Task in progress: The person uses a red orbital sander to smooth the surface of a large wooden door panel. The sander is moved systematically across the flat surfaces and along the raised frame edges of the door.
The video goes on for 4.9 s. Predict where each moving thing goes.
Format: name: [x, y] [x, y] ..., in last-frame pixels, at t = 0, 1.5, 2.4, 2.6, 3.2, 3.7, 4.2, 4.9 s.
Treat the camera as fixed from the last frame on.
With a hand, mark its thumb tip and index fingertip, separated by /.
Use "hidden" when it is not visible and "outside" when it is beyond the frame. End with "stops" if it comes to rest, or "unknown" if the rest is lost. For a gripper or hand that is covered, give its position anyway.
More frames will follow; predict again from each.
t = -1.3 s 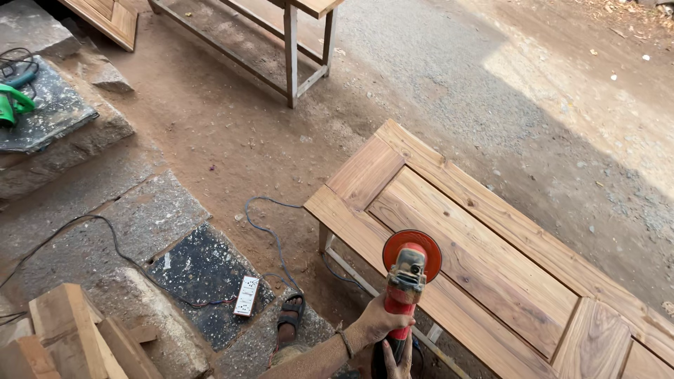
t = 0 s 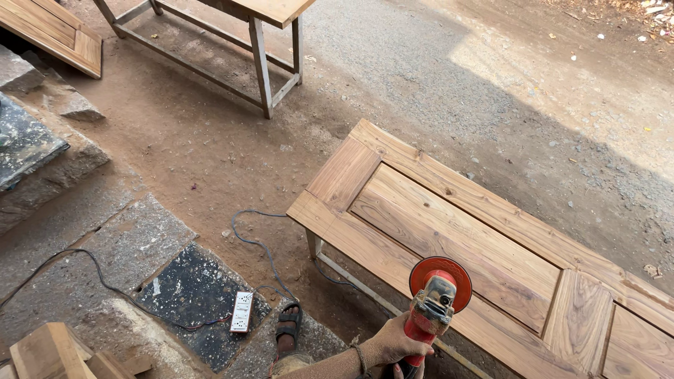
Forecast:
red orbital sander: [433, 308] [334, 211] [314, 193] [316, 200] [315, 199] [321, 200] [314, 198] [364, 234]
left hand: [427, 350]/[428, 325] [335, 235]/[329, 230] [316, 207]/[318, 212] [320, 212]/[321, 217] [317, 212]/[319, 215] [321, 215]/[321, 218] [319, 214]/[319, 218] [372, 254]/[366, 253]
right hand: [385, 349]/[418, 325] [304, 259]/[338, 240] [297, 237]/[332, 219] [295, 242]/[333, 222] [296, 243]/[331, 225] [299, 243]/[335, 228] [297, 245]/[329, 225] [345, 282]/[381, 261]

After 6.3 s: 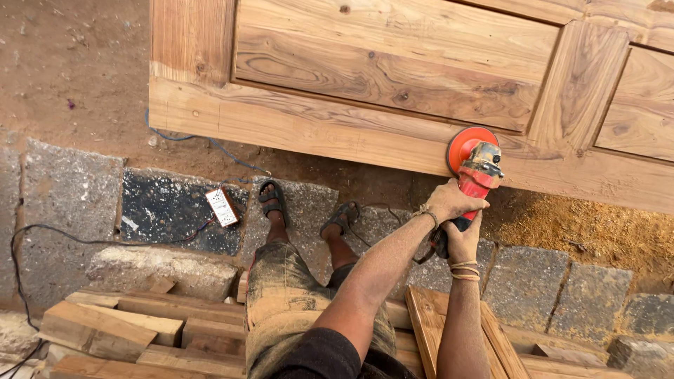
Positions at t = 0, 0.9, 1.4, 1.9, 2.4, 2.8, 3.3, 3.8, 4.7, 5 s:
red orbital sander: [479, 173] [211, 113] [269, 126] [239, 123] [282, 126] [170, 115] [263, 121] [370, 150] [545, 199] [492, 182]
left hand: [485, 208]/[468, 194] [231, 137]/[237, 138] [281, 152]/[277, 140] [254, 148]/[258, 146] [290, 153]/[288, 141] [194, 130]/[201, 133] [277, 146]/[276, 140] [384, 179]/[371, 167] [549, 231]/[514, 211] [503, 216]/[472, 198]
right hand: [446, 223]/[473, 203] [217, 175]/[239, 134] [265, 187]/[297, 152] [242, 184]/[270, 146] [267, 183]/[303, 151] [194, 173]/[208, 132] [263, 185]/[291, 146] [357, 210]/[390, 178] [511, 241]/[533, 223] [467, 235]/[489, 210]

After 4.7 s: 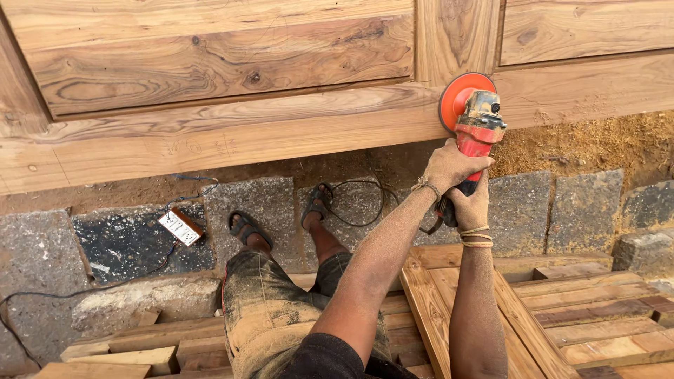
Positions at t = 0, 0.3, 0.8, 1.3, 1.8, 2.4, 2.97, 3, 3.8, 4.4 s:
red orbital sander: [478, 126] [405, 124] [434, 134] [330, 122] [151, 133] [97, 150] [96, 131] [91, 132] [59, 138] [165, 134]
left hand: [491, 164]/[455, 151] [424, 160]/[395, 149] [449, 169]/[423, 155] [346, 160]/[330, 148] [164, 160]/[168, 151] [113, 170]/[128, 164] [95, 167]/[114, 154] [90, 166]/[110, 153] [78, 157]/[93, 148] [182, 163]/[190, 152]
right hand: [445, 186]/[471, 158] [389, 193]/[413, 158] [411, 198]/[431, 170] [316, 191]/[337, 158] [177, 200]/[193, 156] [124, 212]/[138, 161] [122, 207]/[139, 162] [120, 206]/[136, 160] [85, 201]/[100, 150] [184, 206]/[208, 155]

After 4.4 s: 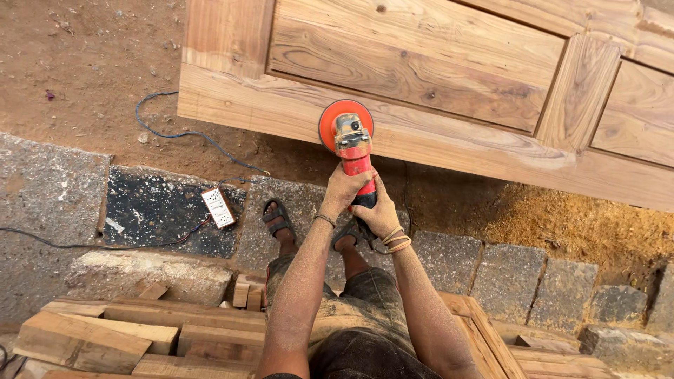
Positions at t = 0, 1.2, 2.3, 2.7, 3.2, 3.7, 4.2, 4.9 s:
red orbital sander: [353, 144] [524, 202] [225, 132] [258, 144] [254, 146] [246, 147] [335, 161] [471, 183]
left hand: [373, 173]/[362, 164] [530, 236]/[497, 220] [251, 158]/[250, 154] [277, 170]/[271, 162] [277, 176]/[268, 168] [268, 172]/[263, 166] [353, 190]/[342, 179] [485, 216]/[468, 199]
right hand: [350, 208]/[375, 170] [496, 246]/[509, 229] [245, 198]/[265, 154] [268, 209]/[289, 169] [256, 212]/[273, 174] [256, 212]/[281, 170] [331, 225]/[359, 188] [455, 239]/[473, 214]

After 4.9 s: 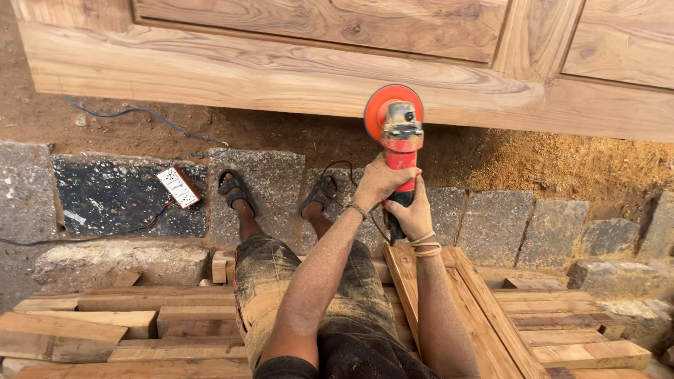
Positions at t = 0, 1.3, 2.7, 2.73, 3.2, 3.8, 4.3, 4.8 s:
red orbital sander: [401, 136] [212, 106] [413, 150] [421, 151] [489, 172] [353, 142] [215, 125] [84, 126]
left hand: [417, 172]/[403, 155] [235, 137]/[225, 128] [430, 182]/[411, 168] [437, 184]/[418, 169] [496, 205]/[463, 187] [367, 176]/[343, 164] [230, 159]/[222, 150] [122, 154]/[128, 145]
right hand: [386, 202]/[407, 171] [220, 181]/[249, 139] [399, 210]/[422, 180] [406, 211]/[427, 182] [462, 220]/[475, 201] [338, 204]/[354, 177] [212, 196]/[233, 164] [109, 196]/[124, 148]

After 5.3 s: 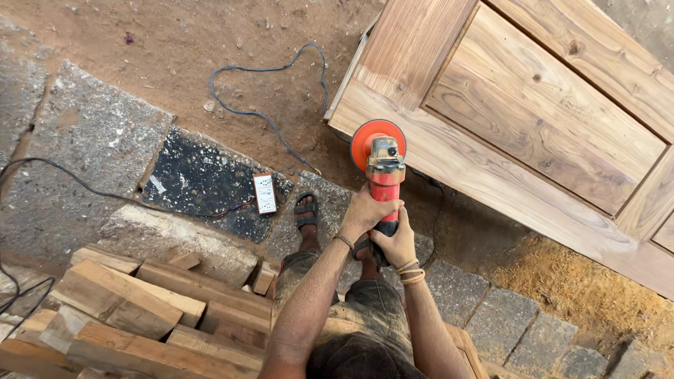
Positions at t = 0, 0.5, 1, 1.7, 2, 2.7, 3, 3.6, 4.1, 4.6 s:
red orbital sander: [385, 169] [376, 163] [376, 158] [433, 188] [456, 195] [543, 242] [558, 259] [447, 166] [377, 119] [432, 161]
left hand: [400, 201]/[380, 181] [393, 194]/[374, 176] [396, 194]/[378, 176] [445, 222]/[427, 202] [467, 229]/[448, 209] [549, 274]/[530, 253] [555, 289]/[523, 263] [458, 205]/[429, 185] [395, 154]/[380, 149] [446, 196]/[423, 175]
right hand: [371, 230]/[392, 202] [366, 226]/[390, 195] [367, 225]/[392, 191] [415, 246]/[439, 218] [437, 252]/[462, 226] [518, 285]/[525, 271] [527, 290]/[535, 280] [419, 226]/[436, 205] [372, 189]/[395, 155] [412, 219]/[435, 193]

